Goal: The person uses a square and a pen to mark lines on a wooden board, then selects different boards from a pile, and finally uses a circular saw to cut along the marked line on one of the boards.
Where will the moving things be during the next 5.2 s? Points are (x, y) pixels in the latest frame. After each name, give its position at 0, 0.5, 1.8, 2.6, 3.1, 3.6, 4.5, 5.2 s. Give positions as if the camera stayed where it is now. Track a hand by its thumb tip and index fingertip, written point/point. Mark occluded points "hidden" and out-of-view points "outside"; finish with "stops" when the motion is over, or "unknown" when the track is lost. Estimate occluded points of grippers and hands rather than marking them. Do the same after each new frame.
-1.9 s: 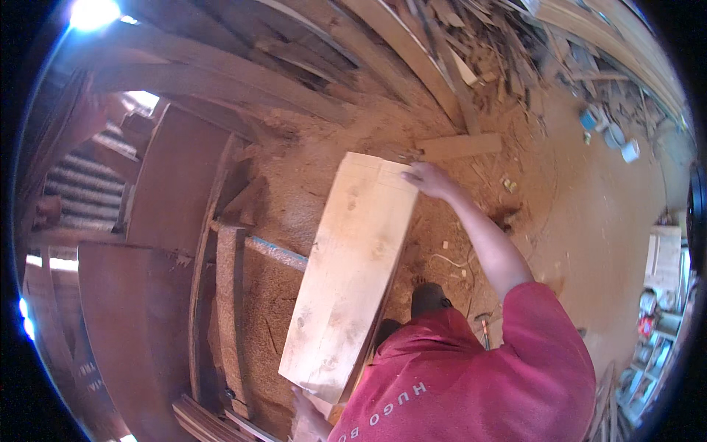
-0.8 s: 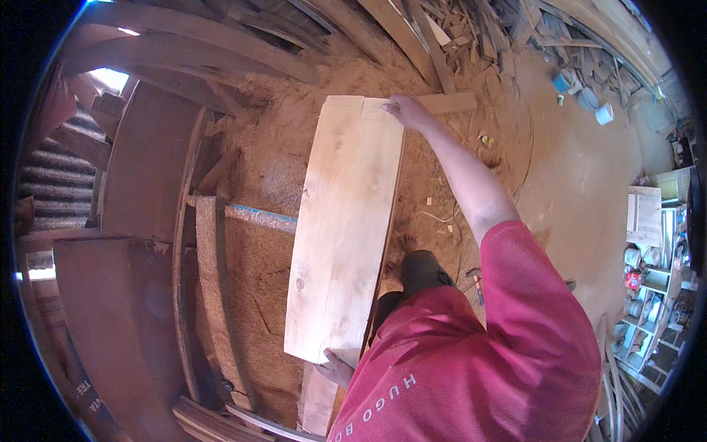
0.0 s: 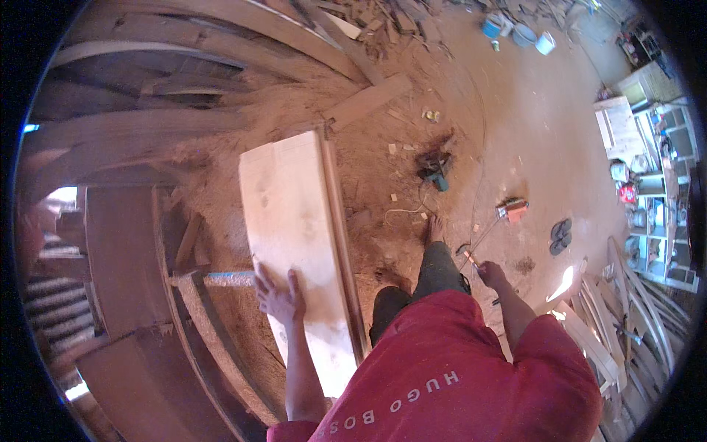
blue and silver circular saw: (434, 167) (434, 167) (522, 206) (496, 202) (480, 159) (464, 143) (500, 146) (536, 129)
saw edge guide with wooden strip: (446, 140) (446, 140) (505, 178) (448, 118) (402, 102) (371, 110) (357, 134) (324, 134)
left hand: (291, 273)/(257, 268) (284, 250)/(257, 245) (353, 228)/(336, 219) (436, 190)/(424, 183) (430, 165)/(422, 177) (415, 165)/(416, 172) (359, 149)/(378, 147) (373, 120)/(363, 127)
right hand: (476, 270)/(479, 268) (412, 202)/(412, 200) (512, 219)/(514, 204) (488, 256)/(479, 220) (502, 220)/(470, 187) (504, 178)/(466, 167) (527, 183)/(494, 183) (525, 156)/(519, 141)

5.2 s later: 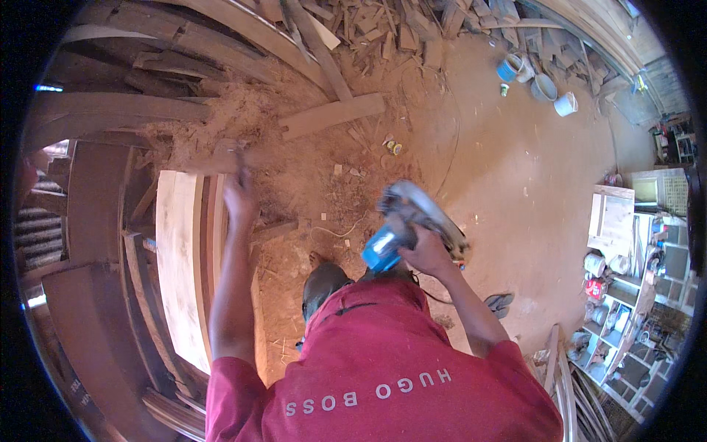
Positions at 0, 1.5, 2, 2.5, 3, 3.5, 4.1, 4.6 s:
wide pale wooden board: (180, 265) (207, 256) (193, 238) (173, 222) stops
blue and silver circular saw: (413, 230) (379, 192) (208, 158) (208, 165) stops
saw edge guide with wooden strip: (232, 162) (385, 191) stops
left hand: (244, 174)/(240, 176) (190, 345)/(198, 364) (179, 282)/(167, 293) (200, 213)/(167, 216) (194, 219)/(166, 220) (194, 220)/(167, 220) unknown
right hand: (398, 251)/(407, 228) (387, 197)/(390, 188) (216, 179)/(217, 161) (195, 210)/(196, 189) (188, 206)/(189, 187) stops

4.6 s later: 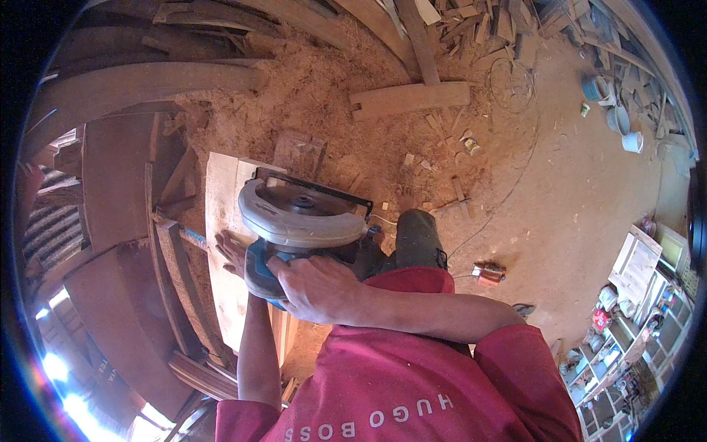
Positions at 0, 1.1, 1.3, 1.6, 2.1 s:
blue and silver circular saw: (302, 228) (296, 225) (293, 224) (289, 223) (281, 220)
right hand: (284, 296)/(282, 265) (279, 293)/(276, 263) (276, 291)/(273, 263) (272, 291)/(269, 262) (265, 288)/(260, 257)

